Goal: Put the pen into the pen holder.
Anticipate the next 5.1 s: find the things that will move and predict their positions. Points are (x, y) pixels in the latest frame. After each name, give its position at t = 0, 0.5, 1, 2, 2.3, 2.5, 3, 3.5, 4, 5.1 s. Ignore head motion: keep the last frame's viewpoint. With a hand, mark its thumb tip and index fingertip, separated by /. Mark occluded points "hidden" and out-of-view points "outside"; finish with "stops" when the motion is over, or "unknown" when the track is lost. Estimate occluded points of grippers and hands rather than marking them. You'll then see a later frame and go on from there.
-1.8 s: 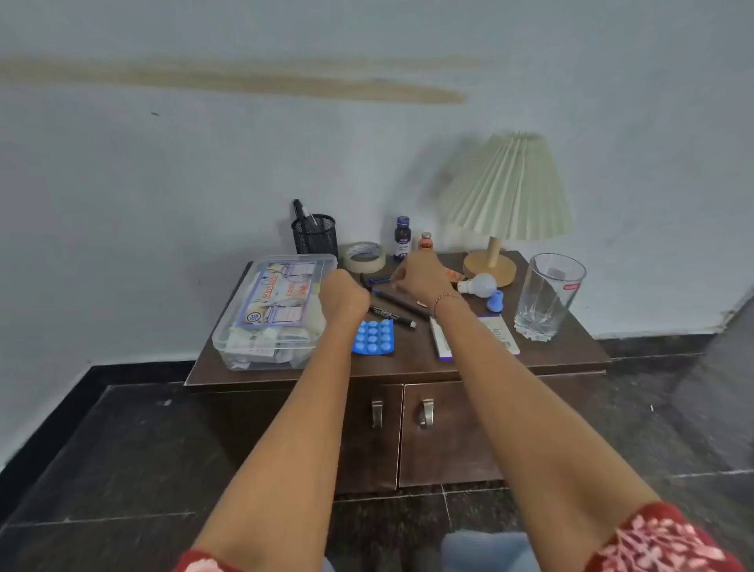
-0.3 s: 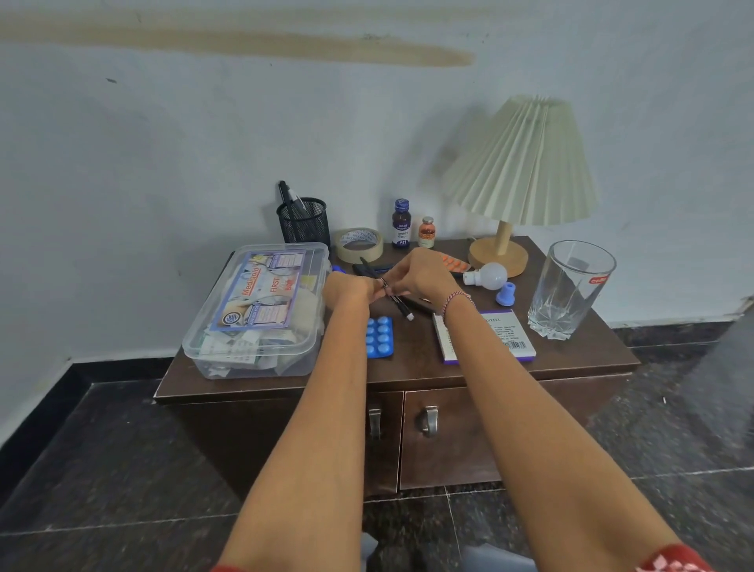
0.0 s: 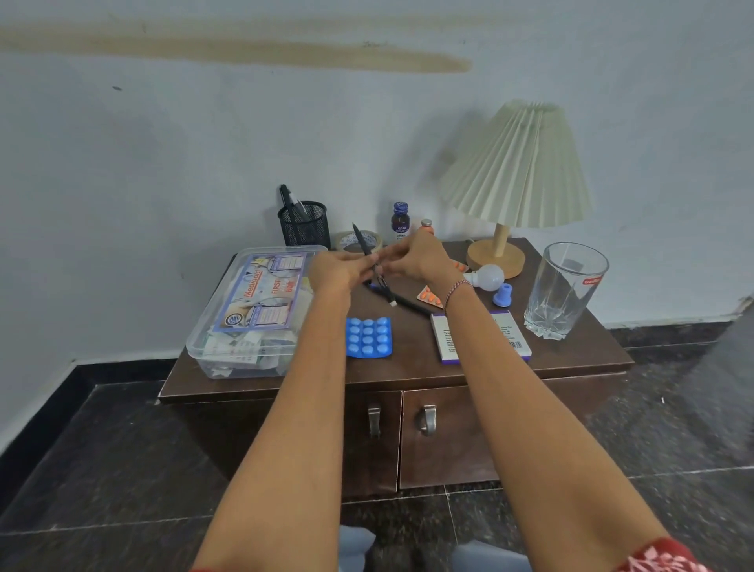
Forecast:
slim black pen: (375, 265) (338, 234) (332, 237) (369, 287) (382, 286) (382, 285) stops
blue pen cap: (339, 274) (339, 274) (343, 280) (411, 225) (412, 216) (417, 213) (419, 210) (411, 217) (418, 213) (403, 225)
left hand: (378, 260)/(367, 262) (343, 234)/(333, 232) (339, 233)/(328, 232) (374, 279)/(366, 270) (385, 278)/(379, 267) (386, 277)/(379, 266) (387, 274)/(377, 262) (392, 274)/(380, 262) (391, 275)/(380, 264) (394, 269)/(379, 261)
right hand: (377, 270)/(378, 256) (354, 251)/(351, 255) (344, 253)/(346, 252) (409, 224)/(413, 210) (409, 219)/(418, 196) (416, 218)/(422, 194) (419, 219)/(424, 190) (414, 224)/(417, 197) (421, 222)/(424, 196) (406, 232)/(402, 205)

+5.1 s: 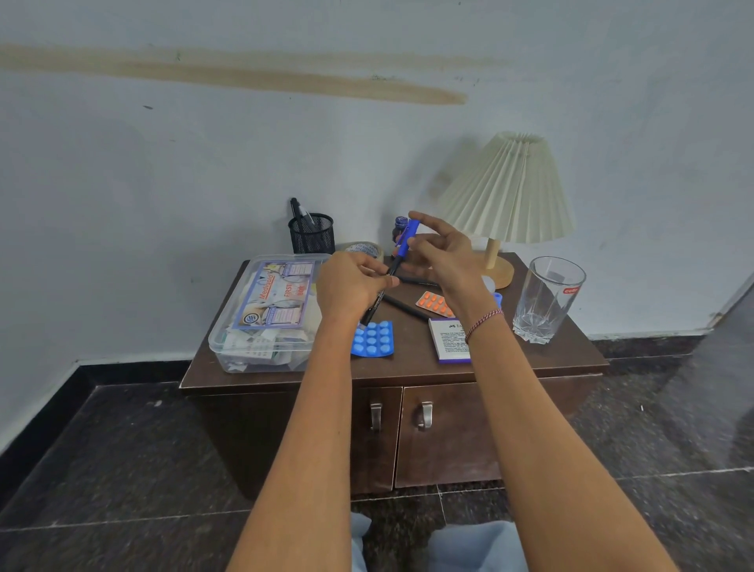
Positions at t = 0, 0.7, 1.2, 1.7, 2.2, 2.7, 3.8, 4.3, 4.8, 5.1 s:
slim black pen: (384, 285) (382, 283) (382, 279) (345, 218) (311, 202) (305, 231) stops
blue pen cap: (408, 237) (396, 243) (398, 242) (359, 184) (311, 177) (301, 214) (292, 219) stops
dark pen with blue tip: (405, 308) (405, 308) (405, 308) (405, 308) (405, 308) (405, 308) (405, 308) (405, 308) (396, 304) (398, 293)
left hand: (398, 275)/(384, 268) (390, 287)/(381, 274) (388, 282)/(381, 271) (348, 217)/(344, 210) (309, 195)/(308, 187) (295, 212)/(296, 202) (370, 266)/(373, 261) (381, 298)/(367, 295) (382, 299)/(374, 297) (385, 293)/(378, 285)
right hand: (409, 244)/(406, 220) (380, 270)/(397, 225) (380, 266)/(403, 229) (352, 195)/(362, 169) (324, 182)/(310, 169) (316, 213)/(299, 196) (395, 254)/(389, 248) (404, 291)/(404, 283) (396, 302)/(400, 290) (397, 287)/(393, 279)

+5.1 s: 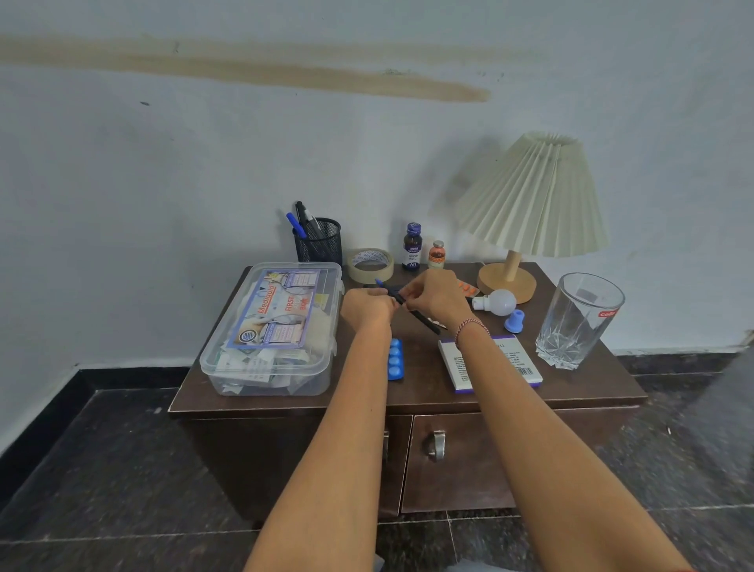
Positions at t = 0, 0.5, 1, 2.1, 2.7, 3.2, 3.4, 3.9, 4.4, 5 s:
dark pen with blue tip: (409, 307) (377, 258) (350, 254) (348, 262) (366, 266) (399, 297) (398, 296) (399, 283) (390, 277) (390, 278)
dark pen cap: (372, 294) (372, 294) (371, 291) hidden (383, 260) (439, 238) (449, 225) (439, 226) (406, 246) (414, 236)
left hand: (396, 306)/(388, 297) (377, 247)/(368, 244) (352, 243)/(342, 237) (351, 251)/(341, 243) (367, 250)/(357, 244) (406, 281)/(400, 272) (408, 283)/(398, 269) (405, 276)/(398, 263) (391, 273)/(380, 254) (383, 289)/(393, 289)
right hand: (408, 301)/(404, 291) (400, 269)/(391, 263) (376, 290)/(377, 286) (370, 294)/(370, 285) (386, 266)/(382, 269) (429, 245)/(432, 236) (439, 231)/(451, 222) (428, 233)/(444, 215) (387, 265)/(407, 230) (384, 271)/(420, 220)

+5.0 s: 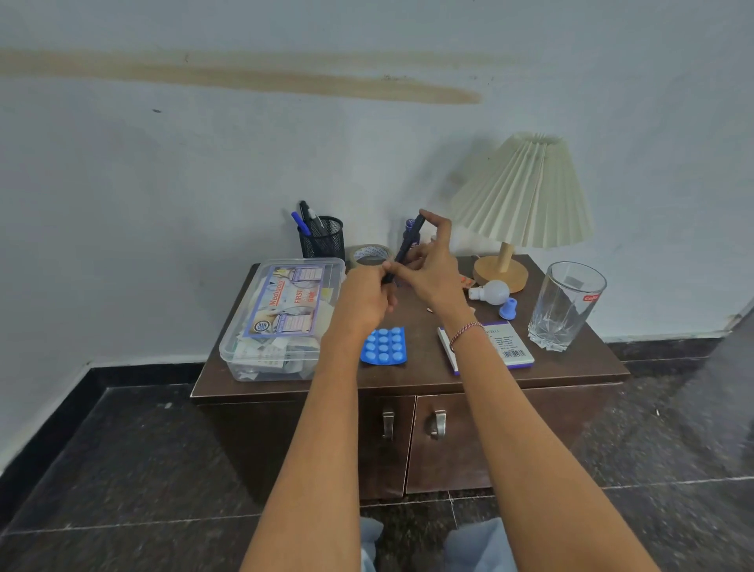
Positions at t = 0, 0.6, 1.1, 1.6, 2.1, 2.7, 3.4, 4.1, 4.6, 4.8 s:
dark pen with blue tip: (392, 270) (354, 223) (327, 213) (316, 229) stops
dark pen cap: (413, 231) (369, 189) (328, 190) (313, 209) stops
dark pen with blue tip: (432, 282) (432, 282) (432, 282) (432, 282) (432, 282) (432, 282) (425, 280) (424, 260) (388, 250) (384, 254)
left hand: (386, 281)/(395, 280) (348, 217)/(353, 216) (318, 207)/(324, 206) (310, 227)/(313, 220) (304, 211)/(314, 215) (366, 255)/(376, 252) (417, 272)/(410, 277) (414, 272)/(411, 266) (381, 244)/(373, 244) (381, 244)/(374, 243)
right hand: (386, 263)/(419, 216) (357, 209)/(374, 172) (327, 195)/(326, 184) (314, 214)/(313, 203) (331, 216)/(318, 198) (406, 246)/(394, 240) (432, 280)/(427, 273) (429, 260)/(421, 251) (390, 249)/(383, 236) (390, 251)/(385, 244)

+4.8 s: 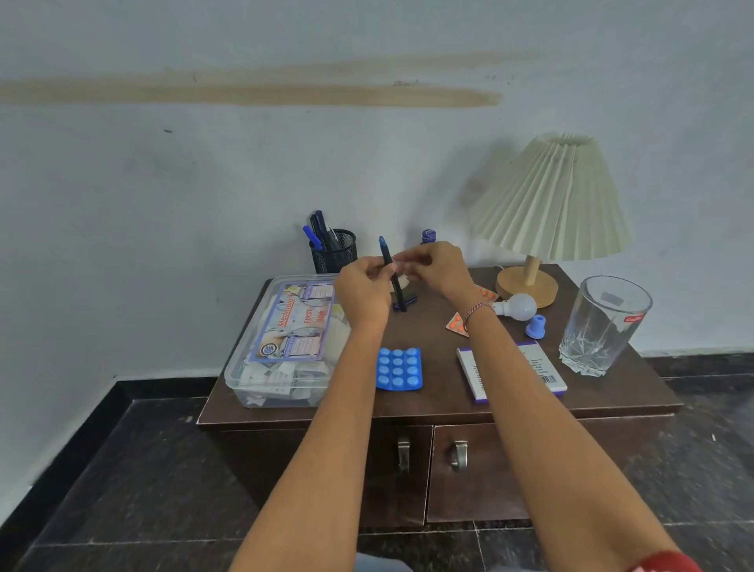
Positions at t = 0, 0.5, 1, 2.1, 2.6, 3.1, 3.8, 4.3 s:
dark pen with blue tip: (394, 274) (389, 284) (388, 287) (408, 282) (407, 294) (412, 294) (395, 263) (340, 215)
dark pen cap: (408, 302) (405, 302) (403, 279) (433, 246) (420, 254) (424, 251) (402, 225) (343, 194)
left hand: (394, 260)/(386, 258) (390, 275)/(386, 267) (390, 276)/(386, 269) (417, 280)/(410, 270) (413, 276)/(406, 265) (407, 287)/(408, 280) (392, 262)/(390, 253) (338, 222)/(348, 213)
right hand: (404, 267)/(399, 259) (415, 303)/(405, 294) (408, 286)/(406, 276) (439, 247)/(445, 228) (409, 269)/(425, 235) (408, 272)/(426, 230) (397, 242)/(403, 207) (348, 193)/(344, 191)

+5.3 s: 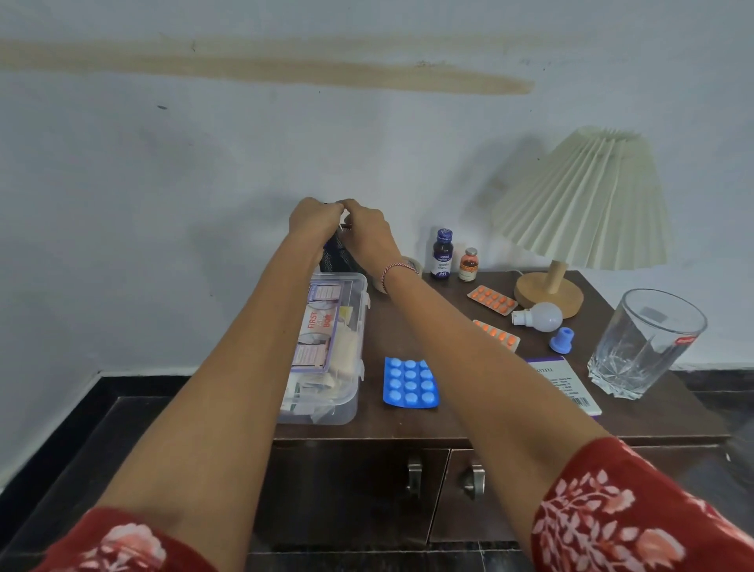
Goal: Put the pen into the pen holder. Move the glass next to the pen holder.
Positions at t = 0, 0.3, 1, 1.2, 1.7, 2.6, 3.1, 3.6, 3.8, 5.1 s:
clear drinking glass: (644, 343) (644, 343) (644, 343) (644, 343) (644, 343) (644, 343) (644, 343) (641, 345) (638, 344) (507, 310)
left hand: (339, 208)/(337, 217) (341, 220)/(342, 230) (353, 331)/(339, 327) (351, 337)/(343, 332) (351, 342)/(338, 334) (401, 304)/(392, 300) (568, 313)/(561, 294) (665, 347)/(626, 322) (669, 341)/(629, 321) (530, 297)/(479, 272)
right hand: (349, 230)/(340, 208) (366, 228)/(359, 211) (378, 337)/(367, 326) (377, 340)/(365, 329) (374, 349)/(360, 339) (424, 310)/(411, 291) (646, 266)/(621, 243) (706, 309)/(690, 337) (707, 317)/(688, 319) (562, 258)/(552, 253)

